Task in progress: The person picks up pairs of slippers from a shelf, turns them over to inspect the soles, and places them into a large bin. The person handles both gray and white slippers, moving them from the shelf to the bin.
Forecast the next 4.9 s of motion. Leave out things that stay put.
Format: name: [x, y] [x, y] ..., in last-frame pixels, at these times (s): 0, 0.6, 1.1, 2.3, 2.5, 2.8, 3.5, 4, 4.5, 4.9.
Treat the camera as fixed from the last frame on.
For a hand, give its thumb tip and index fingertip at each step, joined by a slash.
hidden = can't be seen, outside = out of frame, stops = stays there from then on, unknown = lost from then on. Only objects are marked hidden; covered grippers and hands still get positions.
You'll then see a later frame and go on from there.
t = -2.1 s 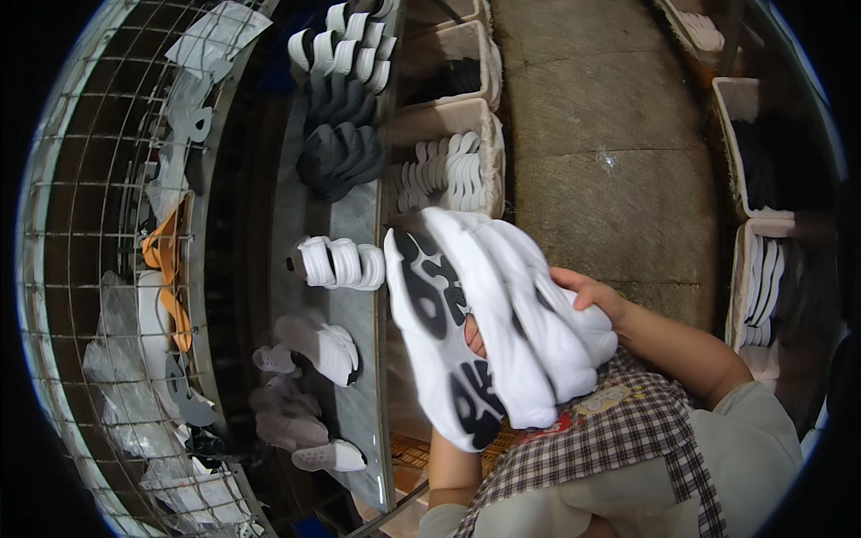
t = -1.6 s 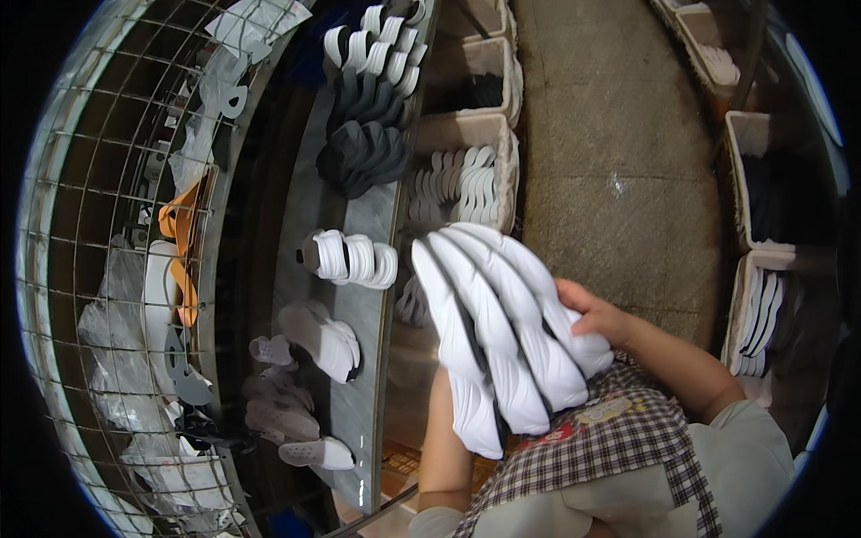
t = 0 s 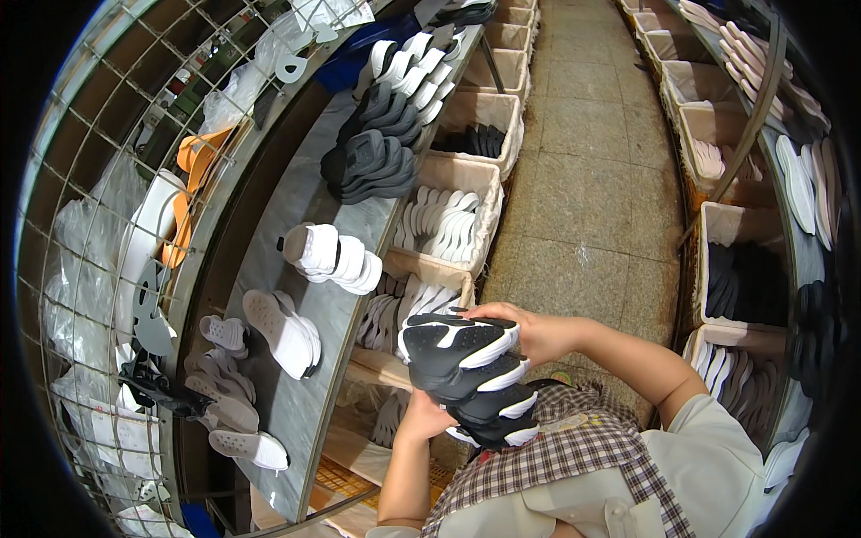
stack of white soles with black tread: [468, 377] [454, 376] [464, 377] [506, 367] [507, 367] [510, 367] [508, 376] [505, 378] stops
left hand: [479, 408]/[450, 353] [476, 400]/[448, 349] [475, 402]/[443, 352] [503, 414]/[455, 352] [502, 415]/[452, 351] [503, 413]/[453, 348] [506, 416]/[452, 354] [502, 416]/[453, 363] [497, 416]/[447, 365] [494, 417]/[445, 365]
right hand: [506, 379]/[465, 313] [501, 380]/[462, 311] [504, 378]/[463, 313] [502, 354]/[469, 320] [507, 359]/[472, 318] [512, 367]/[484, 330] [507, 383]/[474, 354] [507, 384]/[474, 345] stops

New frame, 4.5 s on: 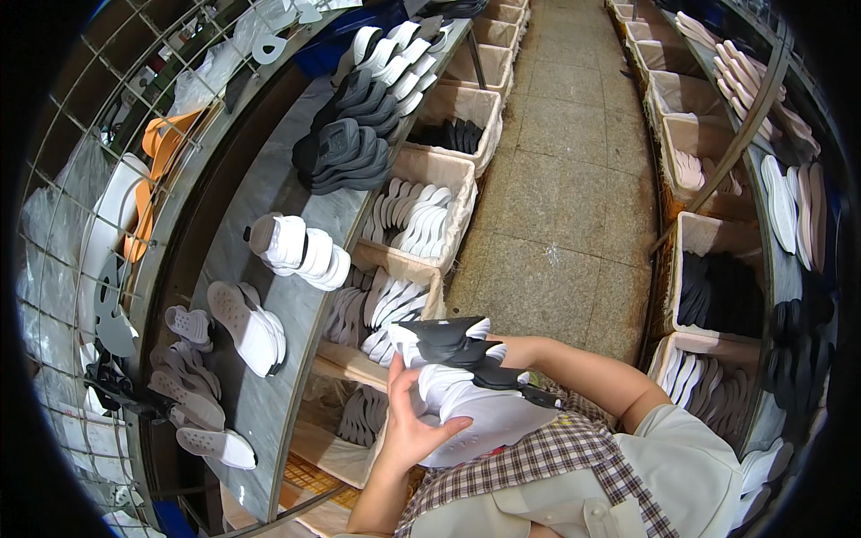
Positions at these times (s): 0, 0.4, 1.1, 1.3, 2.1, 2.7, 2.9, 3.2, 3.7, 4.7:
stack of white soles with black tread: [474, 386] [474, 387] [452, 361] [442, 322] [455, 325] [507, 399] [511, 429] [469, 410] [309, 281] [315, 274]
left hand: [468, 423]/[416, 370] [464, 423]/[415, 370] [440, 377]/[402, 330] [420, 306]/[413, 295] [350, 333]/[317, 298] [444, 367]/[459, 335] [450, 407]/[466, 392] [408, 416]/[406, 400] [301, 308]/[284, 305] [300, 287]/[289, 282]
right hand: [475, 392]/[441, 349] [478, 396]/[441, 351] [474, 375]/[443, 338] [467, 330]/[455, 288] [473, 313]/[461, 297] [508, 374]/[489, 375] [499, 396]/[493, 411] [469, 335]/[469, 341] [413, 332]/[413, 323] [412, 331]/[410, 324]

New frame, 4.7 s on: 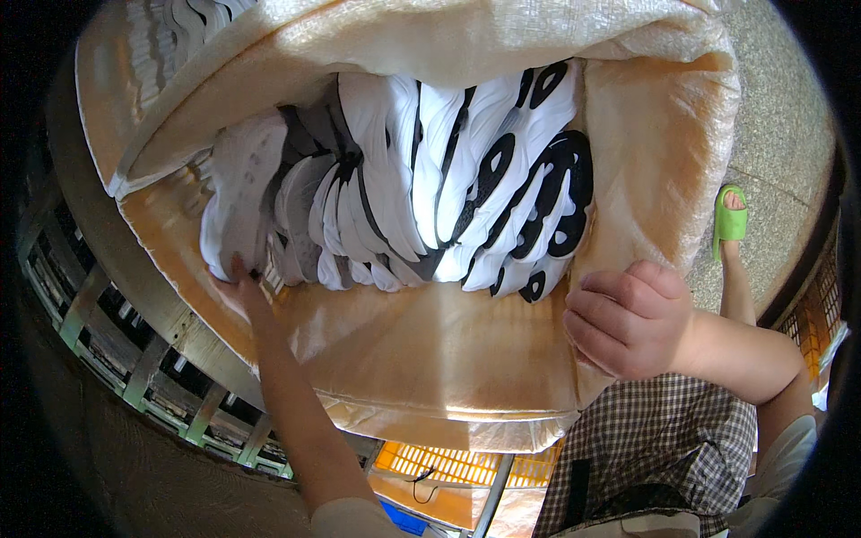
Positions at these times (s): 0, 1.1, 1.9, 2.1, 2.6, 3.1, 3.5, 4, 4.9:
stack of white soles with black tread: [242, 195] [267, 195] hidden hidden hidden hidden hidden hidden hidden
left hand: [239, 256]/[221, 260] [310, 222]/[271, 228] outside outside outside/[270, 533] outside outside unknown
right hand: [594, 330]/[582, 315] [573, 344]/[586, 337] [834, 338]/[834, 319] unknown

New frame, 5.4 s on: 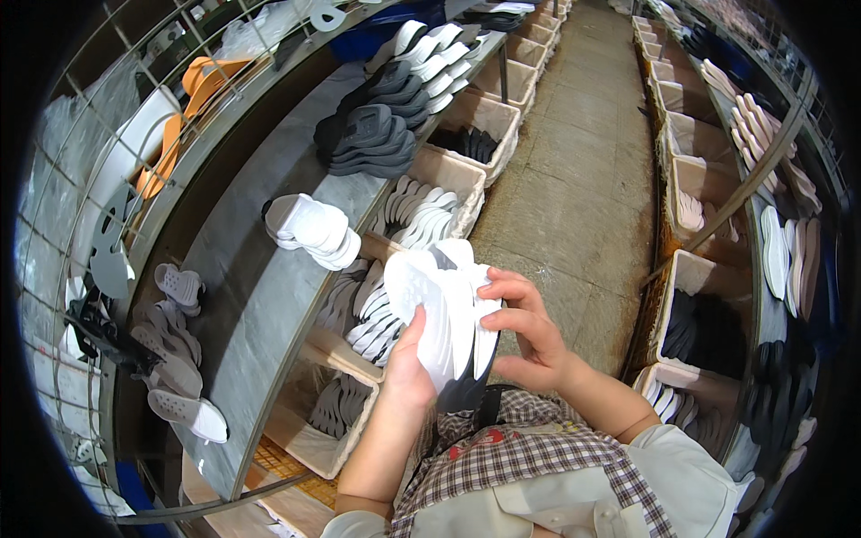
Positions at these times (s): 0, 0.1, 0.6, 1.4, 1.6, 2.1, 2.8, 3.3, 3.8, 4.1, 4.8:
small stack of white soles with black tread: [444, 323] [446, 315] [455, 291] [437, 297] [451, 304] [452, 302] [435, 314] [439, 346] [412, 353] [392, 355] [283, 271]
left hand: [415, 307]/[456, 294] [411, 301]/[456, 289] [420, 298]/[441, 278] [435, 291]/[447, 277] [425, 292]/[452, 287] [386, 315]/[417, 278] [452, 334]/[428, 299] [412, 333]/[366, 313] [337, 335]/[372, 324] [327, 348]/[356, 335] [263, 273]/[268, 282]
right hand: [489, 368]/[479, 324] [495, 370]/[486, 326] [532, 281]/[492, 261] [509, 309]/[486, 280] [494, 320]/[476, 295] [574, 309]/[512, 281] [480, 381]/[481, 307] [447, 351]/[441, 289] [424, 354]/[416, 293] [407, 359]/[394, 297] [469, 386]/[459, 366]

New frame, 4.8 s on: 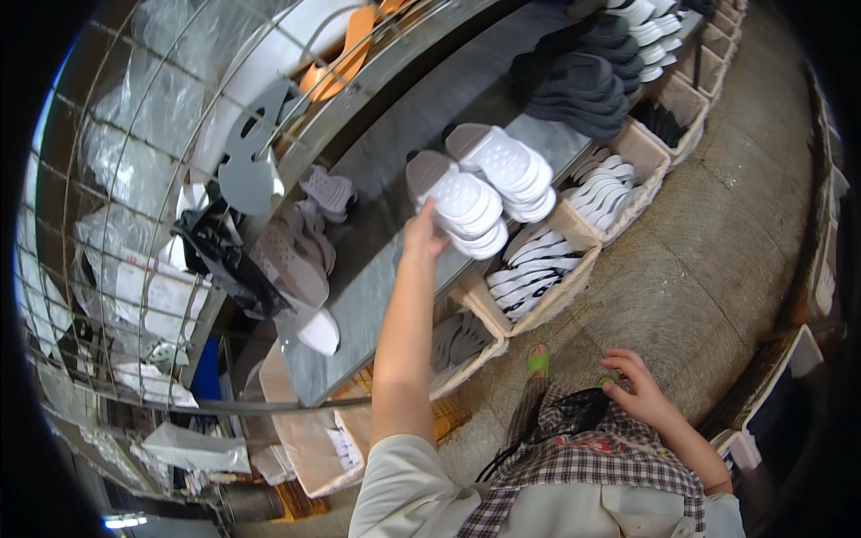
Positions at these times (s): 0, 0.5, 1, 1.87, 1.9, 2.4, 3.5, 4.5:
white perforated soles with black tread: [309, 324] [309, 324] [309, 324] [298, 305] [298, 304] [293, 295] [308, 431] [309, 463]
left hand: [431, 199]/[432, 208] [326, 308]/[338, 307] [304, 324]/[300, 322] [289, 287]/[292, 281] [289, 285]/[293, 279] [289, 290]/[287, 283] [329, 459]/[325, 435] [305, 455]/[319, 432]
right hand: [606, 389]/[605, 365] [573, 396]/[567, 384] [477, 424]/[475, 411] [477, 443]/[480, 431] [478, 444]/[480, 432] [475, 443]/[478, 431] [349, 428]/[354, 402] [340, 505]/[371, 494]

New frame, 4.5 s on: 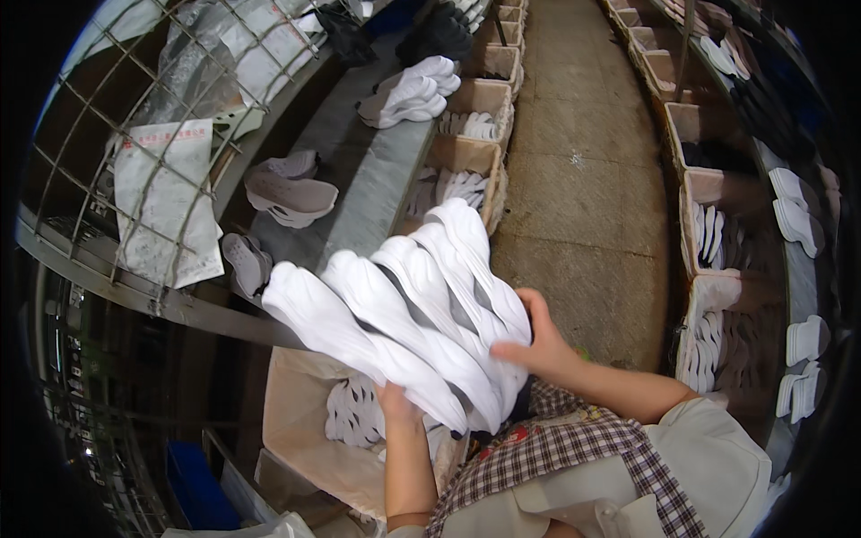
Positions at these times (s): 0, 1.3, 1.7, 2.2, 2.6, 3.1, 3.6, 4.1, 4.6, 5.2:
white perforated soles with black tread: [410, 323] [473, 338] [474, 339] [468, 308] [462, 295] [437, 309] [428, 326] [469, 339] [460, 351] [455, 348]
left hand: [392, 364]/[387, 334] [433, 329]/[454, 320] [430, 326]/[453, 318] [428, 335]/[438, 313] [405, 335]/[426, 299] [382, 346]/[402, 308] [359, 362]/[377, 324] [437, 360]/[451, 338] [367, 351]/[386, 320] [390, 373]/[417, 344]
right hand: [494, 342]/[508, 294] [531, 294]/[508, 314] [534, 290]/[509, 309] [533, 310]/[535, 289] [549, 358]/[542, 268] [530, 350]/[524, 280] [504, 363]/[500, 290] [501, 296]/[506, 253] [528, 330]/[507, 302] [528, 314]/[474, 303]

